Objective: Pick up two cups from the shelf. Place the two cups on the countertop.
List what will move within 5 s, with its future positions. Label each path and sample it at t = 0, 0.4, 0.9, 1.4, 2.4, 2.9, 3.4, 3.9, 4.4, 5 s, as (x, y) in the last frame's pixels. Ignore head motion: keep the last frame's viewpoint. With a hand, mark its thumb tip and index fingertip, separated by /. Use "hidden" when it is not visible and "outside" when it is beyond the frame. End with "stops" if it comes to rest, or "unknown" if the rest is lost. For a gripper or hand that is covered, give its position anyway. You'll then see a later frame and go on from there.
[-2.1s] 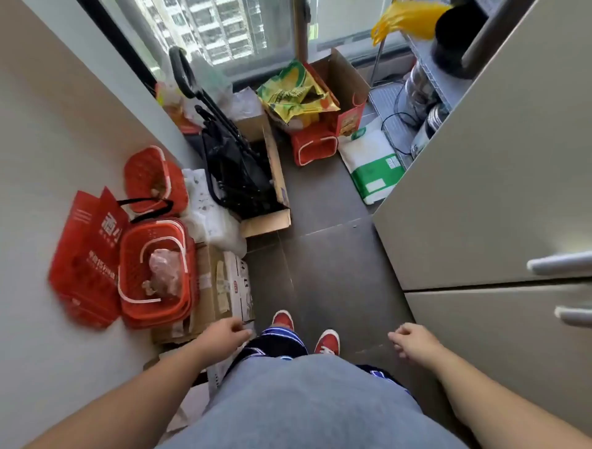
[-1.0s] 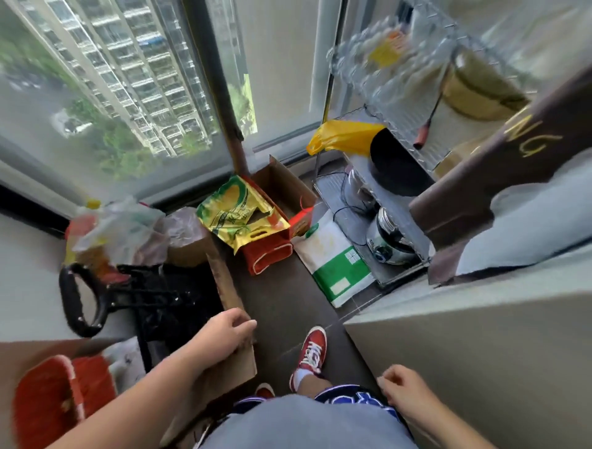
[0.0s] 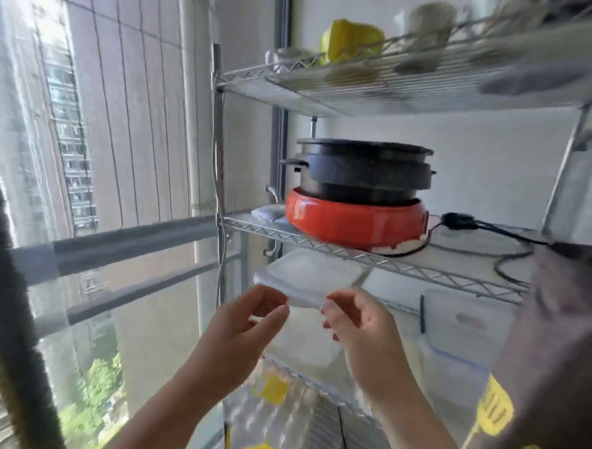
small white Hello Kitty mug with handle: (290, 60) (290, 60) (290, 60) (295, 69) outside (259, 163) (334, 389) outside outside hidden
yellow cartoon mug: (352, 43) (352, 43) (352, 43) (335, 58) outside (386, 170) outside outside hidden hidden
left hand: (284, 313)/(287, 312) (283, 180)/(284, 180) (270, 45)/(264, 47) (284, 62)/(268, 74) outside/(255, 4) (234, 159)/(236, 176) (314, 392)/(303, 423) outside outside unknown
right hand: (328, 305)/(324, 298) (326, 161)/(322, 164) (331, 26)/(343, 29) (327, 45)/(335, 48) outside (341, 196)/(390, 174) outside outside unknown

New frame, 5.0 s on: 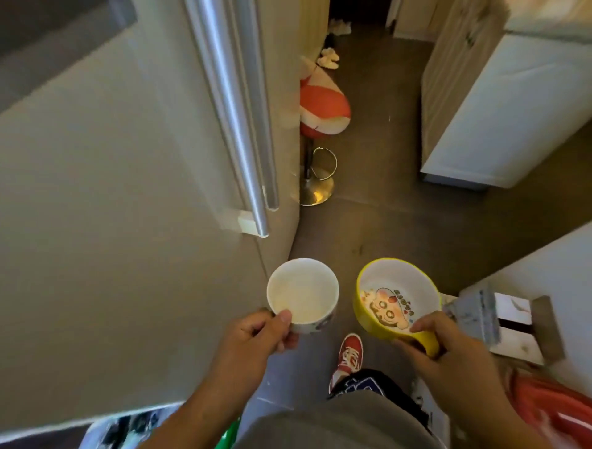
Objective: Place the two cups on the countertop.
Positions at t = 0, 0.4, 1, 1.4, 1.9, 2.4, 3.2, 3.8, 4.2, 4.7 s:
small white Hello Kitty mug with handle: (302, 295) (380, 179) (408, 111) (476, 82) (563, 65) (583, 59) outside outside outside outside
yellow cartoon mug: (397, 299) (471, 210) (479, 134) (531, 134) outside outside outside outside outside outside
left hand: (285, 314)/(294, 335) (372, 185)/(374, 200) (402, 112)/(400, 127) (464, 86)/(466, 90) (557, 60)/(542, 77) (574, 56)/(570, 65) outside outside outside outside
right hand: (391, 350)/(408, 337) (463, 242)/(477, 231) (468, 152)/(479, 147) (510, 147)/(524, 142) (581, 127)/outside outside outside outside outside outside

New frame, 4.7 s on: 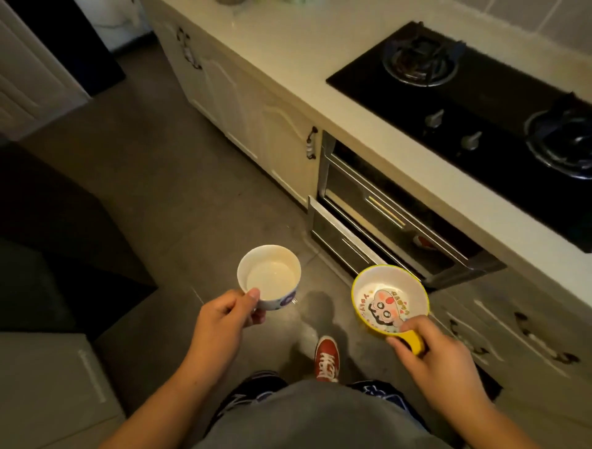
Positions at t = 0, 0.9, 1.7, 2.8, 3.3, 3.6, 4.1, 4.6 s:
small white Hello Kitty mug with handle: (269, 277) (153, 134) (175, 23) (294, 19) (308, 18) (312, 15) stops
yellow cartoon mug: (389, 300) (250, 124) (245, 29) (325, 28) (338, 26) (340, 29) stops
left hand: (251, 290)/(256, 320) (136, 132)/(153, 146) (163, 14)/(171, 30) (278, 8)/(278, 17) (293, 12)/(293, 16) (300, 8)/(298, 12) (301, 11)/(298, 14) (293, 10)/(295, 9)
right hand: (387, 351)/(400, 337) (241, 140)/(246, 129) (237, 36)/(237, 19) (303, 21)/(312, 21) (318, 17)/(329, 19) (321, 21)/(333, 22) (323, 22)/(335, 23) (316, 26)/(340, 19)

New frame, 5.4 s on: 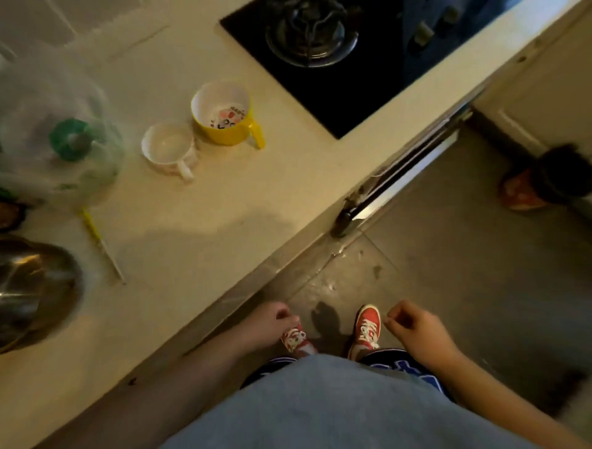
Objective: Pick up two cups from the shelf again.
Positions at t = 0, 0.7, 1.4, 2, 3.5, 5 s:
left hand: (299, 316)/(299, 319) (459, 343)/(452, 350) (530, 245)/(520, 249) outside outside outside
right hand: (385, 320)/(387, 322) outside outside outside outside outside

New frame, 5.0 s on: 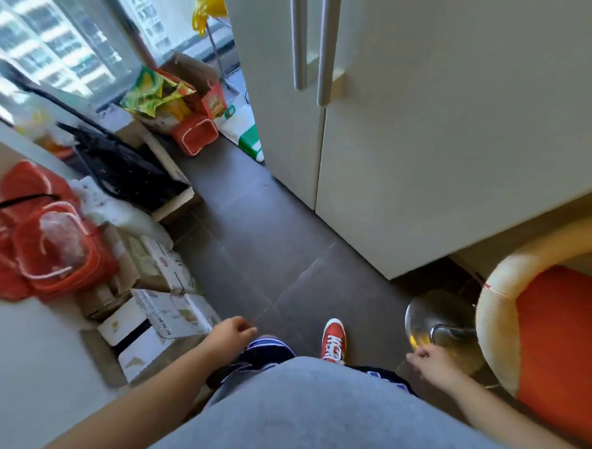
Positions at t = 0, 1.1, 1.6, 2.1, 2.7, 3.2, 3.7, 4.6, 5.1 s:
left hand: (256, 329)/(249, 336) (155, 161)/(156, 167) (133, 115)/(131, 118) outside outside outside unknown
right hand: (407, 358)/(414, 370) (284, 169)/(286, 166) (222, 79)/(227, 78) outside outside outside unknown

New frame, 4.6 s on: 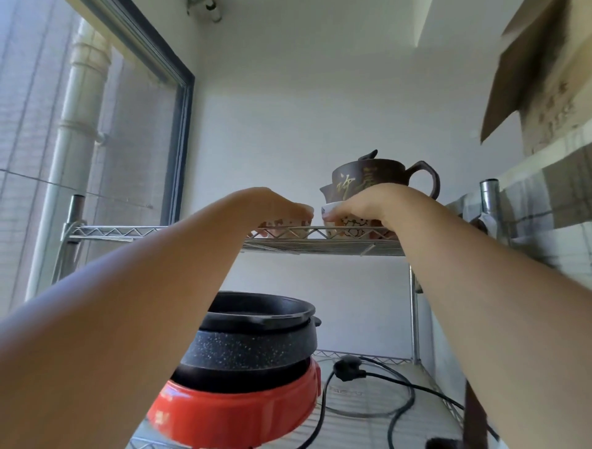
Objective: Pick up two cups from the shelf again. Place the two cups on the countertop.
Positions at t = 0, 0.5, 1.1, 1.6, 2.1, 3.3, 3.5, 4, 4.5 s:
white cup with round Hello Kitty emblem: (287, 224) (264, 163) outside outside hidden hidden hidden hidden hidden
white cup with large Hello Kitty drawing: (348, 220) (340, 168) outside outside hidden hidden hidden hidden hidden
left hand: (307, 217)/(291, 229) (287, 150)/(271, 154) outside/(171, 447) outside unknown
right hand: (320, 218)/(341, 226) (313, 155)/(326, 164) outside/(236, 447) outside unknown

